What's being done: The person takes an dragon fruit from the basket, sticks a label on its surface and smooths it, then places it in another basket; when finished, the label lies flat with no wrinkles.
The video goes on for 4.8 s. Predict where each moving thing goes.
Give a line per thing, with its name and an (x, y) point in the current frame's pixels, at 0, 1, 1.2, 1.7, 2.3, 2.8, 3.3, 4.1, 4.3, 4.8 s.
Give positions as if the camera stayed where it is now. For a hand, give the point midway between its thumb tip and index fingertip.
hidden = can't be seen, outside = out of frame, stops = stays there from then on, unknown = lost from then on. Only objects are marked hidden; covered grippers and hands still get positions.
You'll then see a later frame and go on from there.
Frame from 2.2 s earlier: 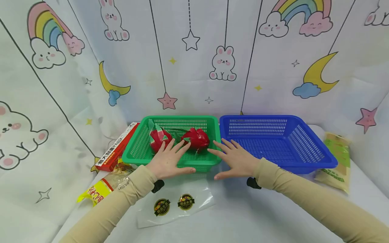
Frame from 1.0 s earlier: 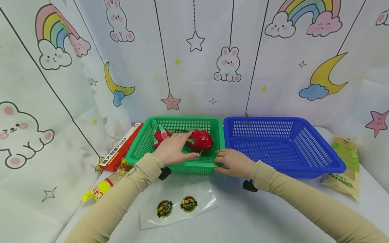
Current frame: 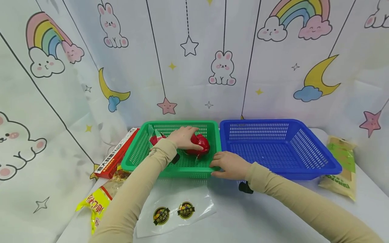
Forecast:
left hand: (202, 138) (203, 143) (202, 146) (200, 146) (200, 149) (199, 146) (199, 147) (198, 146) stops

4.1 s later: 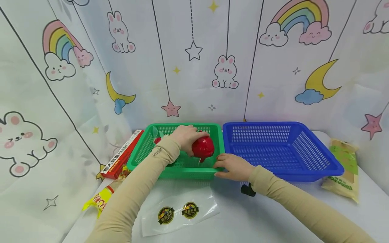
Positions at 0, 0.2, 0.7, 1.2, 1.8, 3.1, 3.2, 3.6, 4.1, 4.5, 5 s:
red dragon fruit: (202, 146) (201, 146) (199, 147) (199, 148) (197, 151) (199, 164) (199, 165) (199, 171) (199, 178) (202, 182) (209, 194)
left hand: (202, 147) (201, 146) (200, 147) (199, 147) (198, 152) (197, 166) (197, 167) (197, 173) (196, 180) (199, 184) (210, 195)
right hand: (215, 174) (215, 174) (216, 173) (216, 173) (216, 172) (215, 171) (215, 171) (217, 171) (217, 173) (216, 176) (219, 183)

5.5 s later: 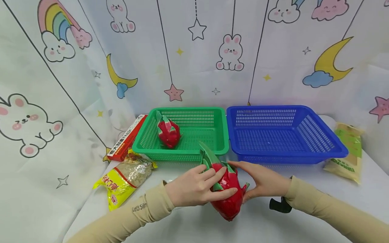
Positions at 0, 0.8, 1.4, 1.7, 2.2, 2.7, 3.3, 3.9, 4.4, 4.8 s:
red dragon fruit: (226, 191) (241, 206) (238, 196) (235, 192) (235, 190) (233, 189) (231, 188) stops
white label backing sheet: (183, 194) (183, 194) (183, 194) (183, 194) (183, 194) (183, 194) (180, 179) (181, 170) (183, 173) (184, 174)
round black and gold sticker: (171, 195) (171, 195) hidden hidden hidden hidden (169, 186) (169, 173) stops
left hand: (228, 194) (243, 209) (236, 196) (231, 193) (232, 192) (219, 187) (199, 206) (195, 193) (193, 175) (193, 175)
right hand: (235, 182) (251, 199) (249, 191) (246, 189) (243, 184) (237, 185) (234, 185) stops

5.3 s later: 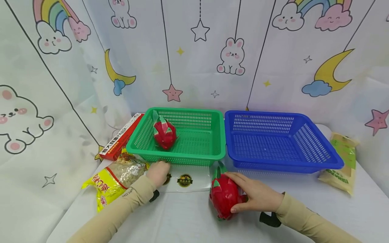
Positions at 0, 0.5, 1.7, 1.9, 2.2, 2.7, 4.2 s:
red dragon fruit: (225, 195) (226, 196) (230, 198) (230, 201) stops
white label backing sheet: (176, 179) (177, 179) (181, 181) (184, 182) (187, 182) (191, 181) (189, 177)
round black and gold sticker: (167, 178) (165, 179) (168, 182) (172, 183) (177, 183) (183, 182) (193, 178)
left hand: (167, 172) (166, 171) (172, 167) (176, 167) (183, 166) (193, 164) (199, 157)
right hand: (228, 191) (230, 191) (230, 186) (225, 182) (218, 182) (199, 182) (199, 172)

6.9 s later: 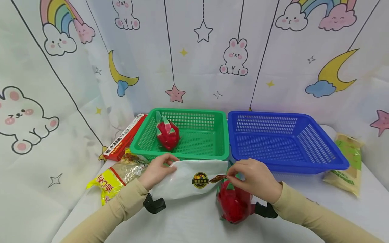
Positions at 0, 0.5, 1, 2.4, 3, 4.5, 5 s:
white label backing sheet: (188, 179) (185, 182) (183, 181) (184, 180) (184, 179) (180, 181) (180, 181)
round black and gold sticker: (218, 178) (222, 174) (226, 175) (230, 171) (232, 171) (238, 193) (233, 199)
left hand: (178, 165) (173, 169) (171, 168) (174, 172) (173, 174) (227, 196) (226, 196)
right hand: (232, 179) (235, 176) (238, 176) (243, 173) (245, 173) (249, 190) (241, 194)

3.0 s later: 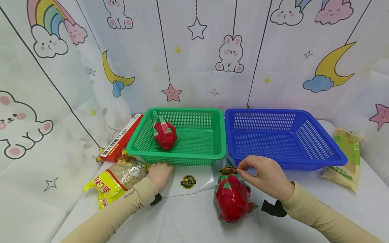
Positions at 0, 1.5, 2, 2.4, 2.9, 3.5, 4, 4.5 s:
round black and gold sticker: (229, 171) (235, 193) (229, 198) (229, 198) (226, 198) stops
left hand: (170, 174) (224, 195) (223, 196) (225, 194) (223, 189) (220, 189) (223, 185) (222, 184)
right hand: (241, 172) (245, 190) (238, 194) (237, 192) (233, 185) (233, 186) (228, 184) (230, 181)

